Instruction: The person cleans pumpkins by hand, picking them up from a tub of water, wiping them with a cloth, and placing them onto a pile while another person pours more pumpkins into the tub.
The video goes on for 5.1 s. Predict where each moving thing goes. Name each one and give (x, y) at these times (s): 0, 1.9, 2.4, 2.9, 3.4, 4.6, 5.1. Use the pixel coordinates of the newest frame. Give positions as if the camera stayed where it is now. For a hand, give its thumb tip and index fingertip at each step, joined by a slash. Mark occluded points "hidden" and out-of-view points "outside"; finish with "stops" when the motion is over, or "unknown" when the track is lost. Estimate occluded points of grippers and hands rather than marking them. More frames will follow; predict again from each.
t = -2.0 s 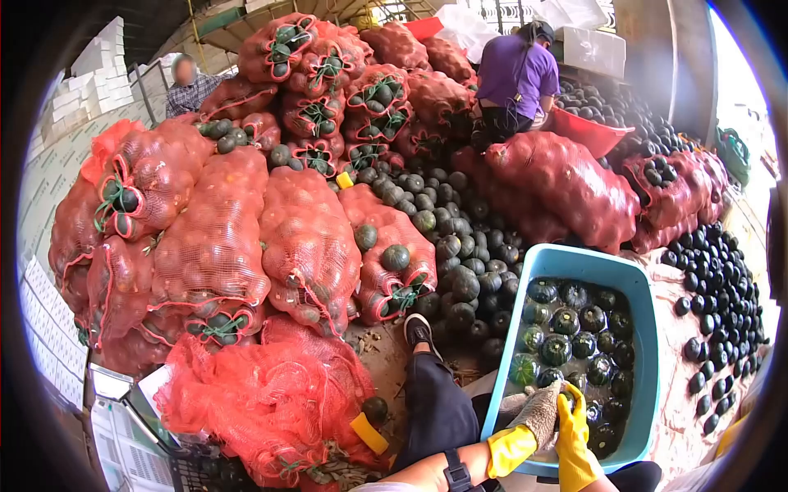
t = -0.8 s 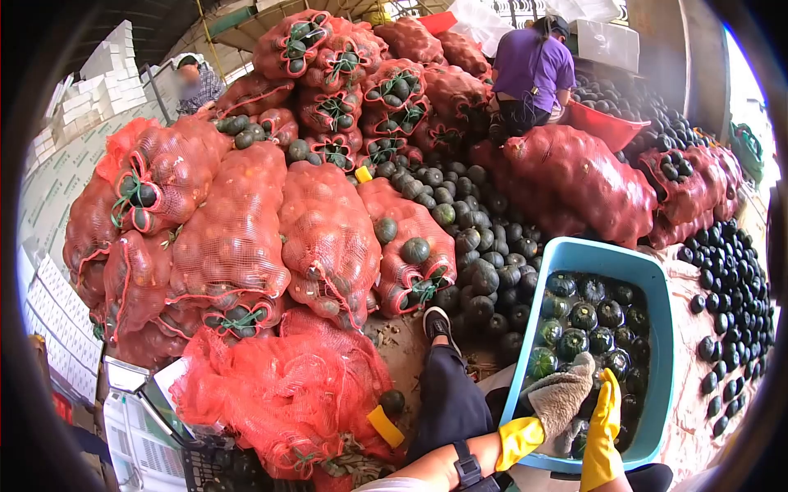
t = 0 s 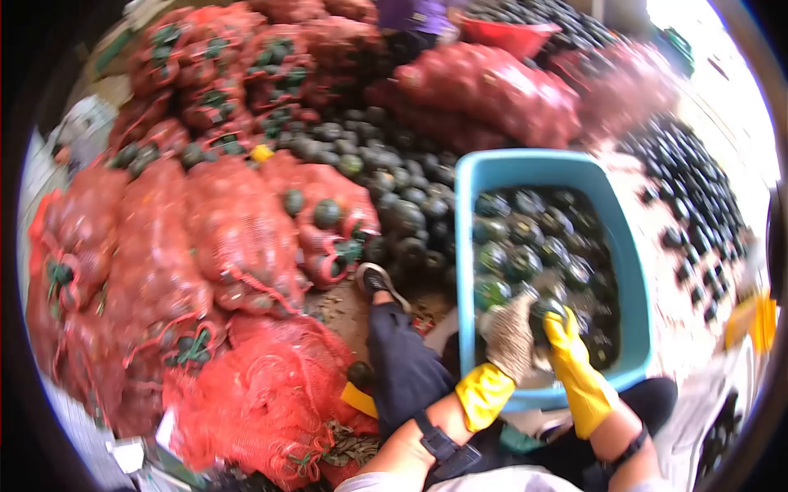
beige wiping cloth: (510, 336) (506, 334) (515, 331) (531, 356) (522, 338) (519, 335) (527, 343)
dark green pumpkin: hidden hidden (552, 329) (572, 315) (558, 325) (545, 318) (561, 326)
left hand: (536, 315)/(537, 299) (524, 302)/(532, 308) (541, 301)/(549, 306) (551, 315)/(562, 315) (559, 315)/(569, 298) (550, 310)/(552, 308) (562, 330)/(555, 305)
right hand: (549, 321)/(556, 308) (562, 329)/(567, 304) (543, 333)/(549, 308) (566, 303)/(581, 286) (565, 317)/(568, 292) (536, 343)/(547, 302) (568, 315)/(564, 303)

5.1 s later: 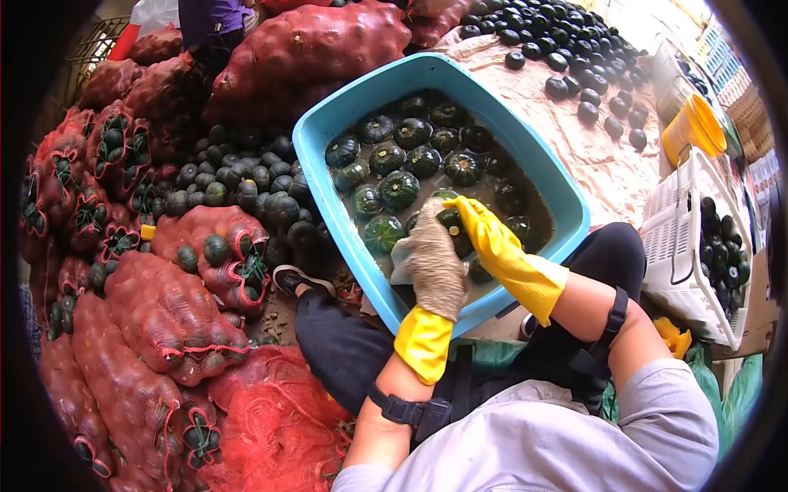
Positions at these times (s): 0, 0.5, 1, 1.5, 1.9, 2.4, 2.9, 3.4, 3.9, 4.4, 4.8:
beige wiping cloth: (432, 264) (414, 265) (398, 264) (406, 263) (411, 267) (421, 266) (401, 261) (402, 265) (416, 270) (407, 272) (392, 272)
dark green pumpkin: (456, 230) (446, 246) (431, 248) (438, 238) (435, 239) (446, 230) (471, 202) (497, 196) (526, 190) hidden hidden
left hand: (461, 233)/(440, 212) (459, 256)/(439, 230) (432, 242)/(422, 223) (437, 233)/(420, 211) (428, 237)/(418, 217) (418, 227)/(422, 218) (403, 227)/(403, 229) (395, 235)/(398, 228) (447, 249)/(437, 229) (434, 259)/(431, 236) (410, 250)/(392, 228)
right hand: (453, 218)/(445, 207) (448, 224)/(437, 218) (432, 271)/(424, 225) (438, 256)/(433, 211) (435, 253)/(429, 208) (439, 229)/(440, 199) (469, 198)/(468, 187) (483, 232)/(480, 205) (548, 160)/(531, 157) (557, 171)/(552, 156) (425, 243)/(406, 221)

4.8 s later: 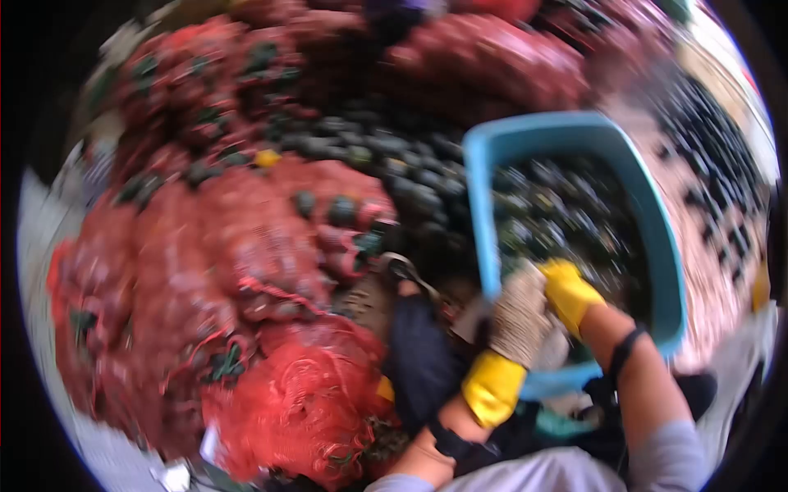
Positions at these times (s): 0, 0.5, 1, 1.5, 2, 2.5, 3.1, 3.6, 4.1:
beige wiping cloth: (522, 317) (531, 308) (546, 331) (557, 324) (553, 323) (541, 325) (539, 321) (531, 331) (530, 327)
green pumpkin with yellow patch: (588, 299) (588, 281) (578, 312) (595, 281) (599, 293) (570, 313) (562, 297) (553, 309) (564, 315)
left hand: (546, 304)/(540, 279) (546, 285)/(546, 275) (578, 284)/(598, 282) (579, 292)/(587, 275) (574, 291)/(581, 275) (570, 294)/(573, 277) (566, 282)/(574, 276) (573, 315)/(571, 293) (564, 302)/(568, 285)
right hand: (546, 298)/(538, 271) (577, 297)/(574, 267) (576, 302)/(584, 279) (588, 267)/(601, 249) (584, 287)/(591, 271) (576, 294)/(580, 264) (565, 298)/(570, 265) (556, 312)/(551, 285) (572, 305)/(559, 291)

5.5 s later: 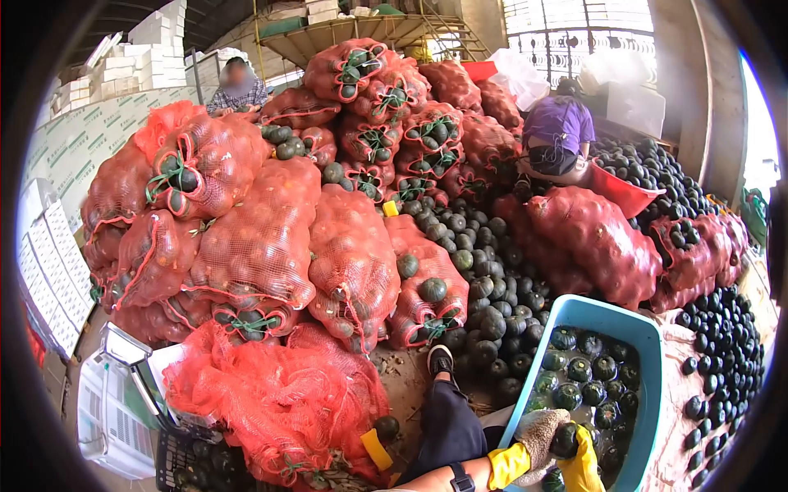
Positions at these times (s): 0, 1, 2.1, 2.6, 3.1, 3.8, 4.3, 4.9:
beige wiping cloth: (538, 437) (543, 424) (543, 437) (536, 431) (541, 432) (555, 448) (541, 436) (544, 431)
large dark green pumpkin: hidden hidden hidden hidden (580, 428) (597, 425) (572, 442) (574, 422)
left hand: (571, 425)/(569, 424) (572, 413)/(565, 411) (560, 398)/(567, 407) (554, 419)/(557, 416) (581, 430)/(582, 426) (587, 430)/(595, 424) (574, 441)/(581, 426) (575, 409)/(580, 408)
right hand: (580, 433)/(571, 425) (565, 446)/(577, 415) unknown

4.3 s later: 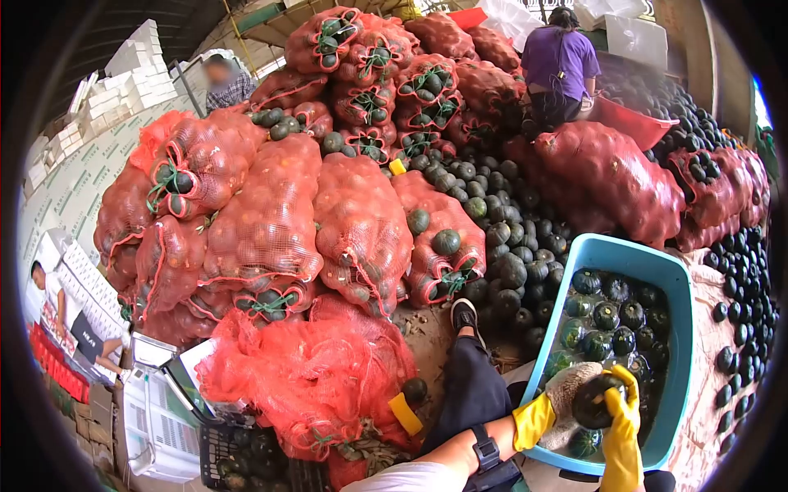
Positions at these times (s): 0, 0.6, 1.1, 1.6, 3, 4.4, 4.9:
beige wiping cloth: (565, 394) (567, 389) (568, 390) (562, 377) (576, 387) (563, 386) (594, 387)
large dark green pumpkin: (597, 401) (599, 378) (600, 380) (590, 385) (593, 398) hidden hidden
dark green striped pumpkin: hidden hidden hidden hidden (615, 398) (591, 398) (594, 403)
left hand: (600, 399)/(608, 382) (599, 363)/(606, 362) (591, 352)/(601, 357) (597, 362)/(601, 362) (611, 384)/(604, 375) (587, 356)/(590, 363) (618, 372)/(628, 380)
right hand: (602, 395)/(615, 369) (604, 384)/(616, 365) (595, 390)/(615, 362) (589, 393)/(604, 362) (605, 387)/(599, 377) (586, 391)/(588, 385) (587, 400)/(611, 377)

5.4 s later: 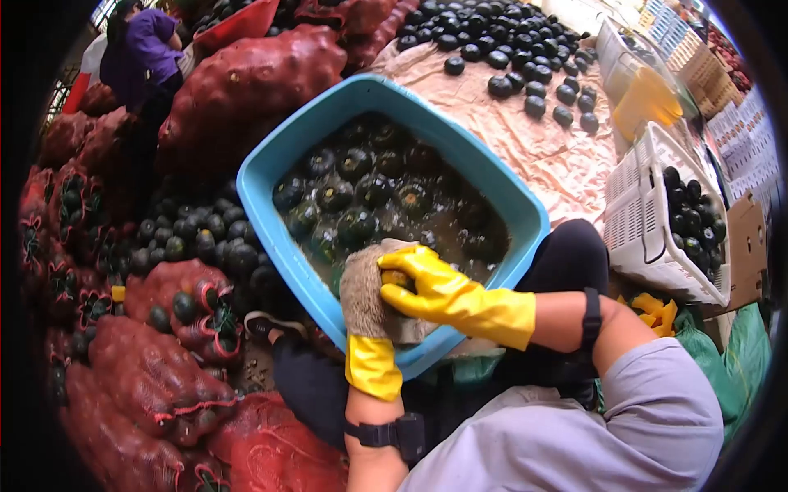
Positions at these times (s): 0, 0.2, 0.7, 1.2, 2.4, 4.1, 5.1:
beige wiping cloth: (368, 293) (381, 303) (377, 298) (370, 303) (362, 309) (370, 281) (365, 309)
dark green striped pumpkin: (396, 283) (396, 268) (394, 267) (393, 276) (459, 123) hidden hidden
left hand: (417, 272)/(408, 260) (419, 268)/(398, 245) (404, 263)/(396, 251) (402, 275)/(383, 253) (337, 272)/(372, 264) (355, 260)/(343, 255) (347, 293)/(339, 290)
right hand: (387, 292)/(382, 260) (396, 258)/(390, 229) (396, 282)/(385, 243) (394, 294)/(380, 252) (462, 144)/(448, 136) (398, 229)/(381, 218) (363, 327)/(350, 308)

